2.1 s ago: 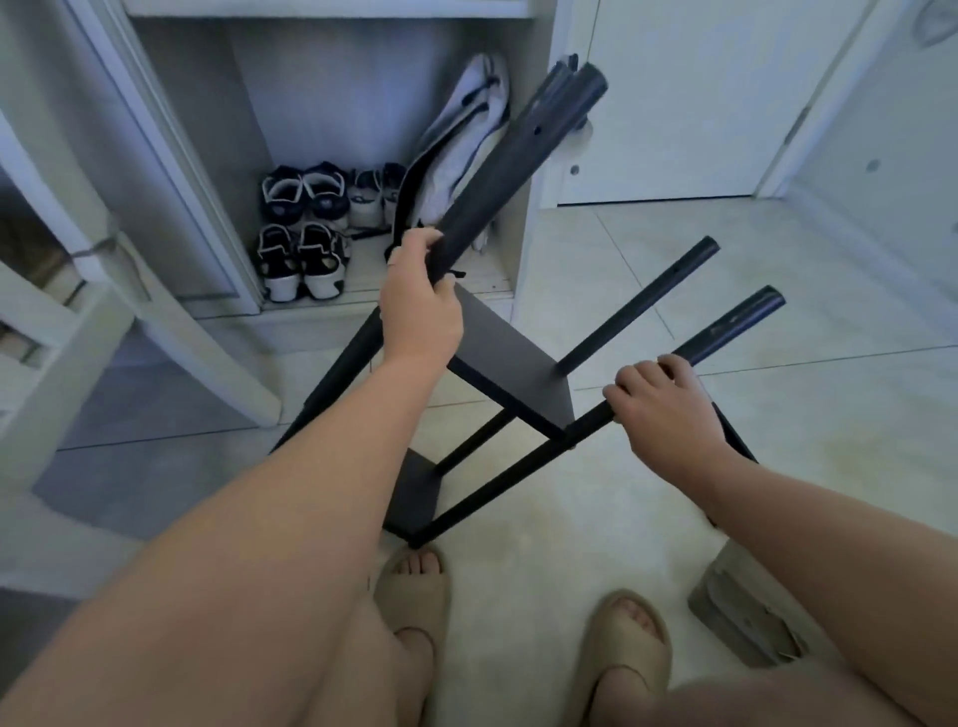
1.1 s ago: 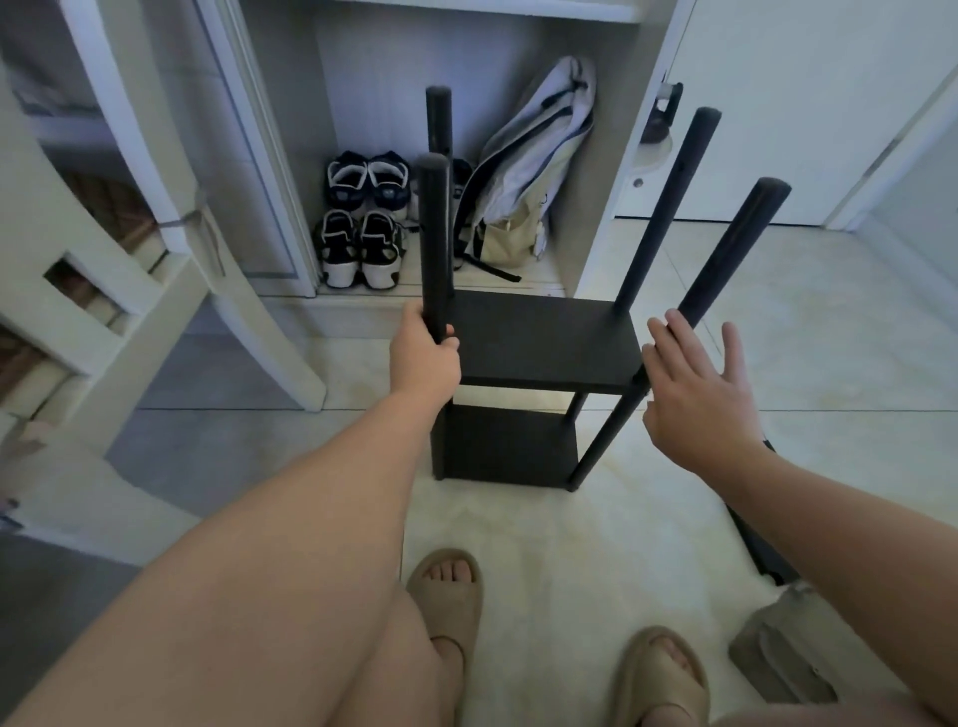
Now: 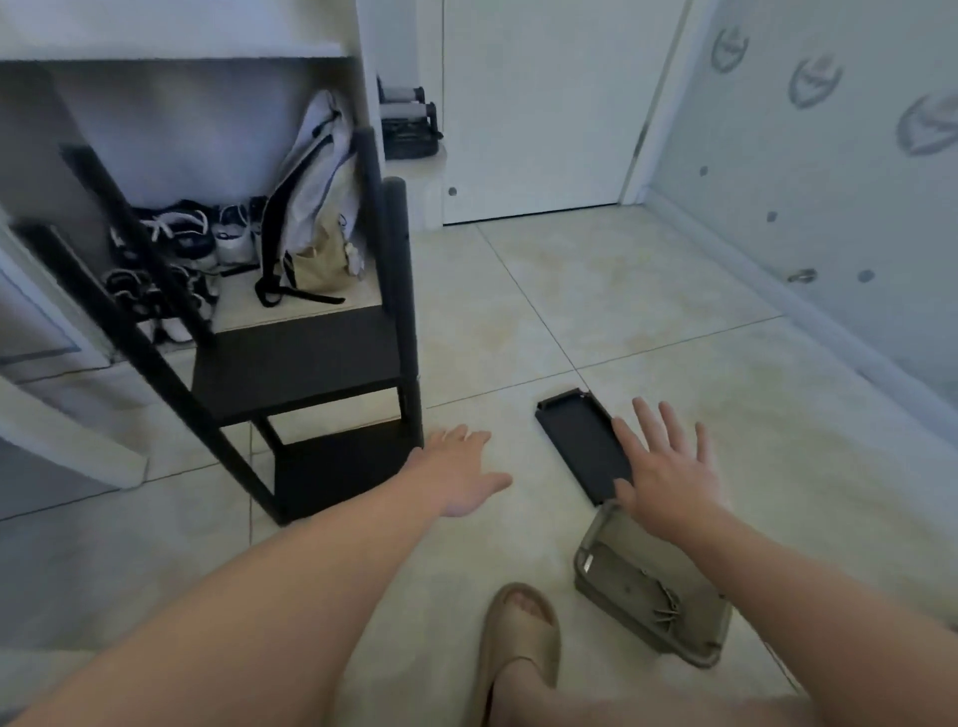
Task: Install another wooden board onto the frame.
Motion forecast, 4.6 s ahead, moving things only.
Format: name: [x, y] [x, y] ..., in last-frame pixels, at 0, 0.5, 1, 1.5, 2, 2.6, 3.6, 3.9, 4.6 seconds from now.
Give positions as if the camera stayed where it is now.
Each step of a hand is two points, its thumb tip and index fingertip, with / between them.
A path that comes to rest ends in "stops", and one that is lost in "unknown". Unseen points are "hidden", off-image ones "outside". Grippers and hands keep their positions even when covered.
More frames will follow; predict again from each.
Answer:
black notched shelf board: [587, 445] [587, 445] [587, 442] [583, 416] [574, 350] outside [204, 44] [223, 131] [232, 165]
left hand: [511, 469]/[485, 425] [584, 481]/[561, 461] [601, 477]/[593, 476] [540, 413]/[552, 416] [509, 338]/[496, 379] outside [128, 97]/[161, 135] [182, 182]/[198, 200] [173, 193]/[195, 219]
right hand: [615, 471]/[619, 408] [621, 455]/[624, 420] [607, 447]/[628, 438] [615, 426]/[614, 428] [625, 335]/[623, 346] outside [293, 104]/[291, 118] [289, 152]/[294, 153] [281, 171]/[285, 193]

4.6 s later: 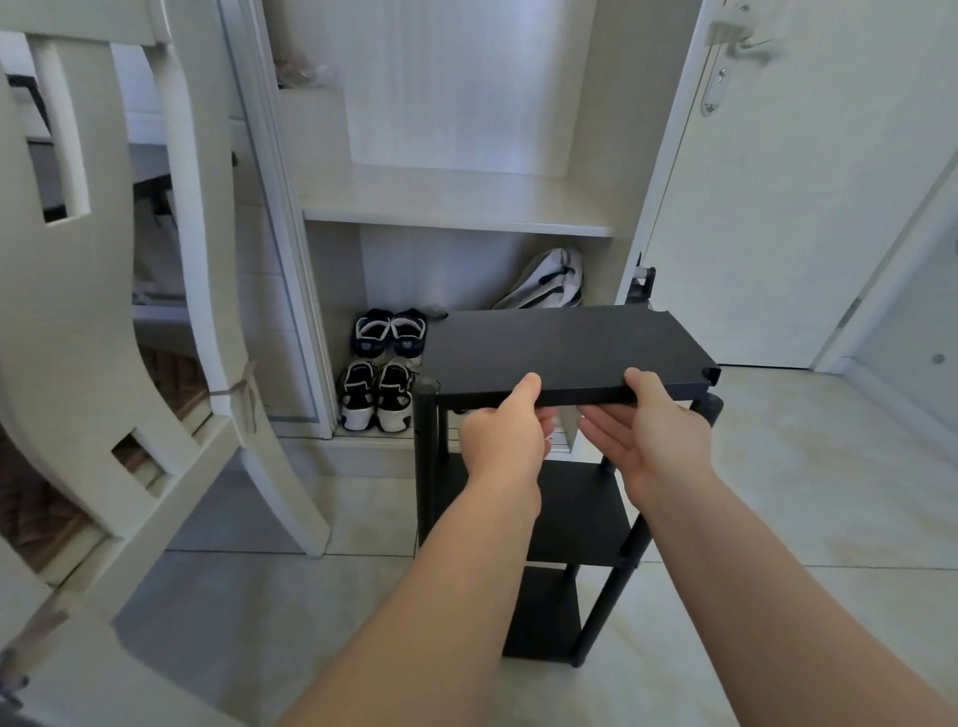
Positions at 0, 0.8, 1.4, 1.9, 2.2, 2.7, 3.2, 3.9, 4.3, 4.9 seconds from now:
black notched shelf board: [566, 354] [547, 337] [559, 337] [547, 349] [549, 351] [557, 344] [547, 354] [548, 367] [548, 379] [547, 385]
left hand: [530, 378]/[530, 396] [521, 363]/[523, 378] [530, 363]/[529, 379] [525, 366]/[525, 378] [529, 369]/[524, 379] [528, 374]/[524, 383] [524, 373]/[521, 389] [516, 390]/[516, 406] [519, 407]/[516, 423] [520, 416]/[518, 432]
right hand: [624, 376]/[612, 388] [611, 372]/[600, 378] [617, 373]/[608, 380] [613, 380]/[606, 389] [613, 376]/[607, 388] [616, 374]/[605, 384] [610, 384]/[602, 395] [605, 402]/[598, 413] [599, 417]/[594, 426] [599, 424]/[594, 434]

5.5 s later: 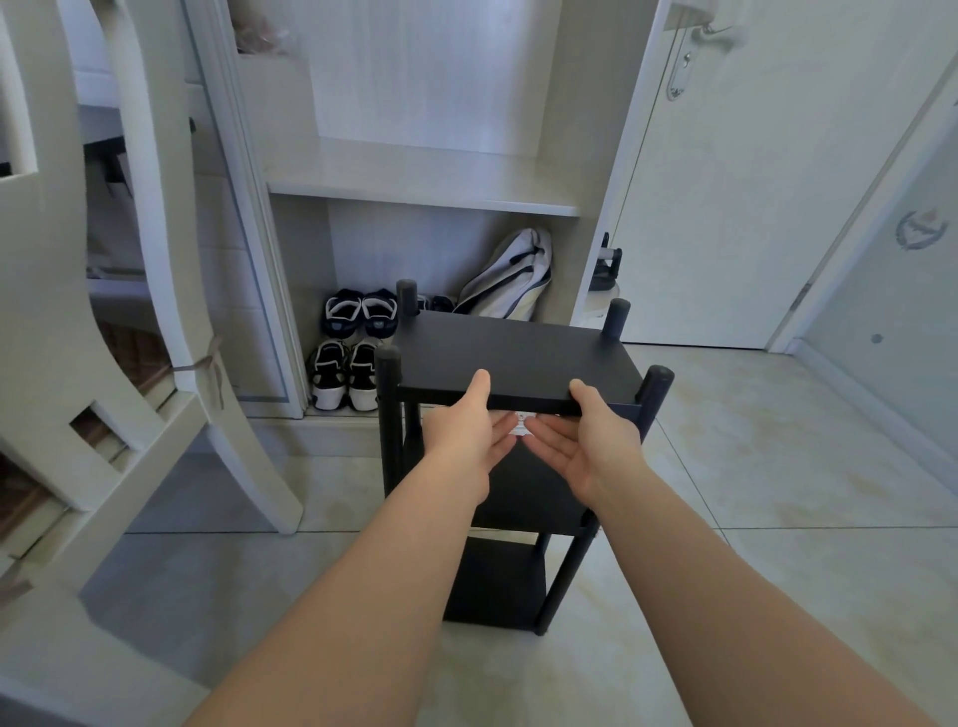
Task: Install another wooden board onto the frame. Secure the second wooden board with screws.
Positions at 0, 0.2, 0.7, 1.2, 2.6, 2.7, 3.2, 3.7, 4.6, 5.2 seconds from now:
black shelf rack frame: [521, 489] [521, 489] [489, 486] [545, 485] [456, 520] [456, 520] [441, 534] [441, 534] [441, 534] [454, 503]
black notched shelf board: [515, 360] [618, 534] stops
left hand: [490, 372]/[488, 396] [499, 421]/[461, 435] [412, 466]/[395, 437] [526, 424]/[528, 415] [589, 556]/[582, 543] [592, 559]/[583, 540] outside/[723, 681] outside outside [651, 563]/[651, 569]
right hand: [564, 383]/[560, 403] [588, 392]/[579, 438] [629, 431]/[636, 377] [730, 463]/[769, 420] [667, 544]/[660, 537] [671, 549]/[665, 536] [789, 716]/[778, 687] outside outside [746, 612]/[726, 604]

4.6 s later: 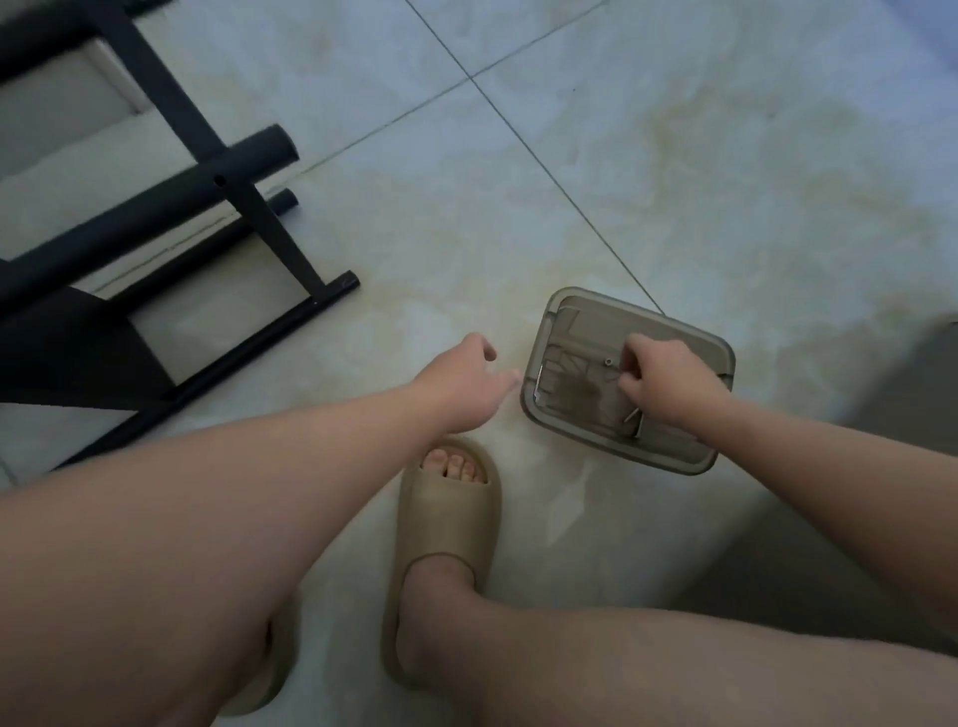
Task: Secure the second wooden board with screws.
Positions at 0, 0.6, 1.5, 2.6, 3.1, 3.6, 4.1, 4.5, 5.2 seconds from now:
black shelf rack frame: [90, 322] [61, 260] [39, 242] [46, 245] [52, 250] [94, 305] stops
silver screw: hidden [276, 163] [233, 180] [220, 205] [230, 213] [239, 220] stops
left hand: [521, 368]/[493, 357] [108, 203]/[136, 216] [223, 138]/[233, 199] [223, 170]/[226, 210] [200, 165]/[189, 203] [441, 288]/[434, 218] [538, 390]/[513, 359] [539, 378]/[535, 370] [538, 372]/[536, 368]
right hand: [623, 374]/[626, 370] [351, 199]/[286, 208] [271, 205]/[254, 197] [245, 216]/[229, 225] [210, 212]/[286, 231] [508, 316]/[516, 224] [624, 375]/[623, 333] [621, 383]/[618, 364] [600, 370]/[597, 356]

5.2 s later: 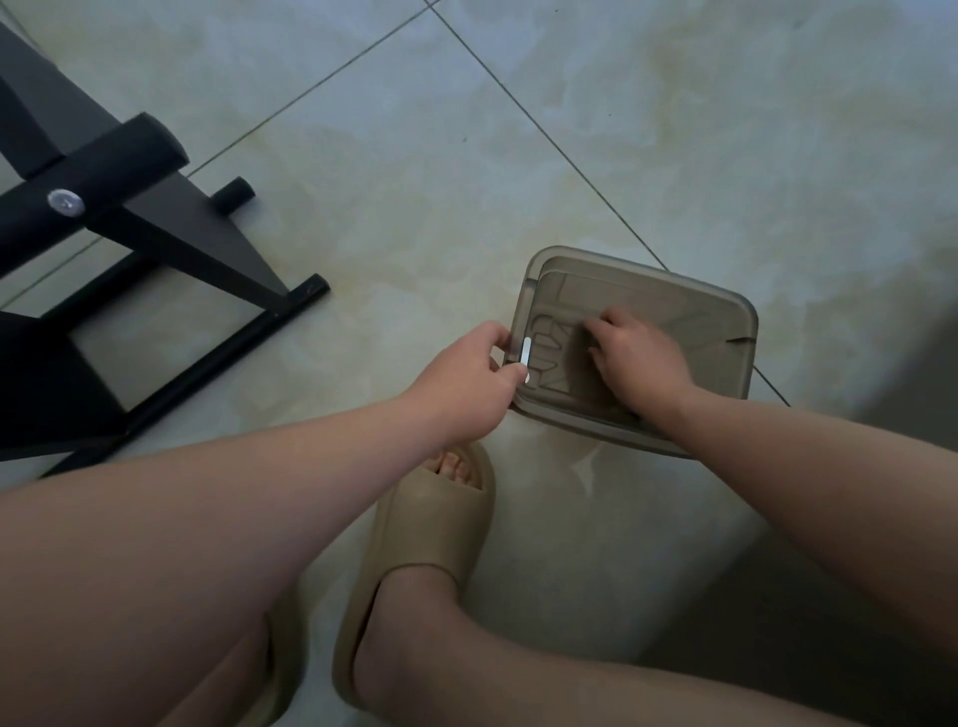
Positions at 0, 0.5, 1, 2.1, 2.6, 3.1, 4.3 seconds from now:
black shelf rack frame: [67, 330] [67, 330] [67, 330] [38, 244] [28, 279] [123, 447] [133, 476]
left hand: [521, 361]/[519, 355] [494, 340]/[473, 345] [54, 177]/[227, 314] outside outside outside outside
right hand: [599, 347]/[595, 331] [586, 334]/[593, 329] [355, 241]/[355, 209] outside/[33, 163] [102, 381]/[143, 328] [93, 695]/[163, 643] outside

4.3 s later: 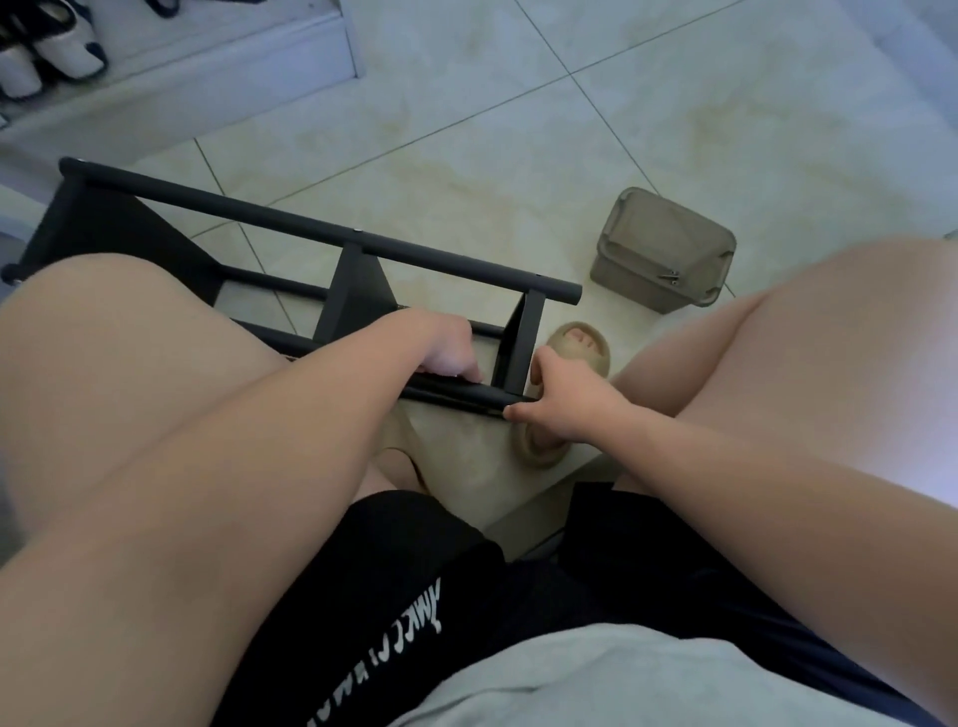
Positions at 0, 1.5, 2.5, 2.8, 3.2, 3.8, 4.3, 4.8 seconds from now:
black shelf rack frame: [352, 297] [328, 301] [339, 289] stops
black notched shelf board: [516, 345] [512, 325] stops
left hand: [482, 377]/[455, 379] [491, 314]/[498, 318] [496, 363]/[505, 371] stops
right hand: [500, 412]/[538, 383] [494, 380]/[519, 264] stops

